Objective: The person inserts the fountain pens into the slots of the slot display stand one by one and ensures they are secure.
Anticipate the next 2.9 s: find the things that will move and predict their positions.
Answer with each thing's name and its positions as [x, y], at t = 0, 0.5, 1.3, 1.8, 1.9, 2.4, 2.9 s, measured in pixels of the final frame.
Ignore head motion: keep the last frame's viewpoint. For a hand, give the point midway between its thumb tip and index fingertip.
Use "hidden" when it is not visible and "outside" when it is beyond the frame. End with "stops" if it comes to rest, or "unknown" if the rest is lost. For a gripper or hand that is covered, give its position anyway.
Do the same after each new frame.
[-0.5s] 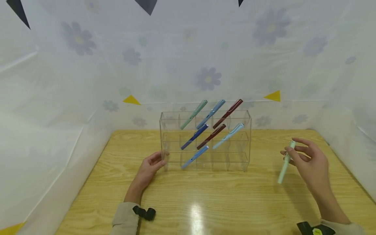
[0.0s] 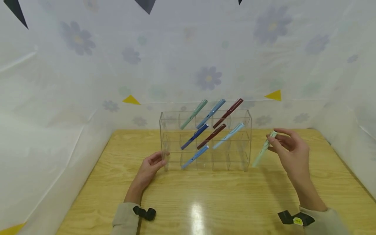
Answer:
pale mint green fountain pen: [264, 149] [241, 144] [213, 152] [210, 155] stops
right hand: [273, 136] [254, 132] [227, 143] [222, 146] [222, 146] [224, 147] [225, 148]

